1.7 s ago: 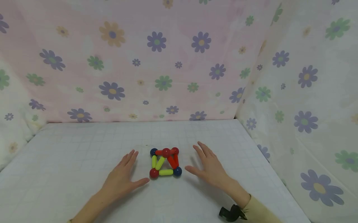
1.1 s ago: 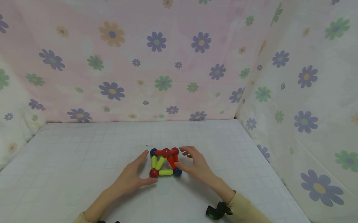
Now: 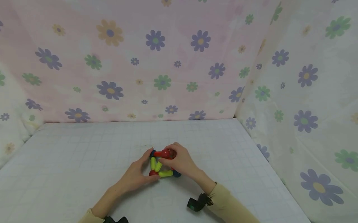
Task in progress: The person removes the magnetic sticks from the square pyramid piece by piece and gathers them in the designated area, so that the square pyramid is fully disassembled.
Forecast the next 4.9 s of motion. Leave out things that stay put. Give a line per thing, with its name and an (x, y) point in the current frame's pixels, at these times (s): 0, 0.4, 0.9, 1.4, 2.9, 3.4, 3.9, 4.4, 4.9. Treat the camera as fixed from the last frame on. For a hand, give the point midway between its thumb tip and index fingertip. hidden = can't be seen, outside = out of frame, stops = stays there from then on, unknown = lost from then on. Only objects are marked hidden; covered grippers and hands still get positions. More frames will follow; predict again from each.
red magnetic ball: (166, 153) (165, 153) (165, 154) (165, 154) (180, 151) (182, 150) (184, 150) (185, 150) (187, 148)
right hand: (164, 157) (164, 157) (164, 158) (163, 157) (179, 153) (183, 152) (185, 152) (185, 152) (187, 150)

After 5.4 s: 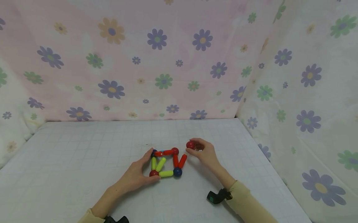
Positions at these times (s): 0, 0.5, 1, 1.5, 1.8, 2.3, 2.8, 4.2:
red magnetic ball: (191, 145) (191, 141) (192, 135) stops
right hand: (192, 146) (193, 142) (194, 136) (195, 132) (195, 132) (195, 132) (195, 132) (192, 144)

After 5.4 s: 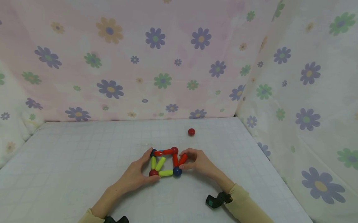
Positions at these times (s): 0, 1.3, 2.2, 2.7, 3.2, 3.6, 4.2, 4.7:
red magnetic stick: (183, 160) (186, 163) (188, 158) (190, 141) (188, 138) (191, 138) stops
right hand: (182, 162) (186, 166) (187, 160) (189, 142) (190, 139) (194, 138) (197, 139) (198, 139)

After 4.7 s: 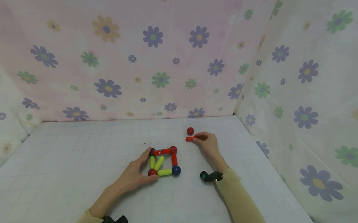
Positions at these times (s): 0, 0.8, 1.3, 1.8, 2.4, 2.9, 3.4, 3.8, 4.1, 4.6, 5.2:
right hand: (197, 138) (198, 137) (199, 137) (200, 135) (187, 134) (176, 145) (173, 150) stops

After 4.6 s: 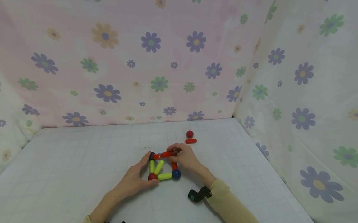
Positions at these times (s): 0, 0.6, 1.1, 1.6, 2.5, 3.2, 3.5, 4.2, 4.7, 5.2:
red magnetic stick: (167, 154) (169, 153) (172, 152) (175, 151) (180, 150) (183, 151) (183, 152) (183, 152) (184, 152) (187, 146)
right hand: (171, 155) (171, 155) (173, 155) (174, 154) (179, 153) (181, 153) (181, 154) (180, 154) (180, 155) (184, 147)

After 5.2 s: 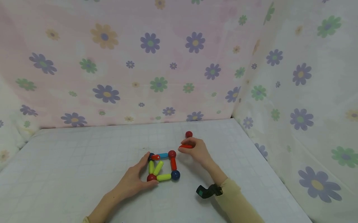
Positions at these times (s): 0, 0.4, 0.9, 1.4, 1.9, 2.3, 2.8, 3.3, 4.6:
red magnetic stick: (186, 147) (191, 144) (193, 143) (193, 143) (192, 145) stops
right hand: (183, 147) (189, 144) (195, 142) (198, 143) (199, 144) (199, 144) (198, 146) (198, 146) (200, 144)

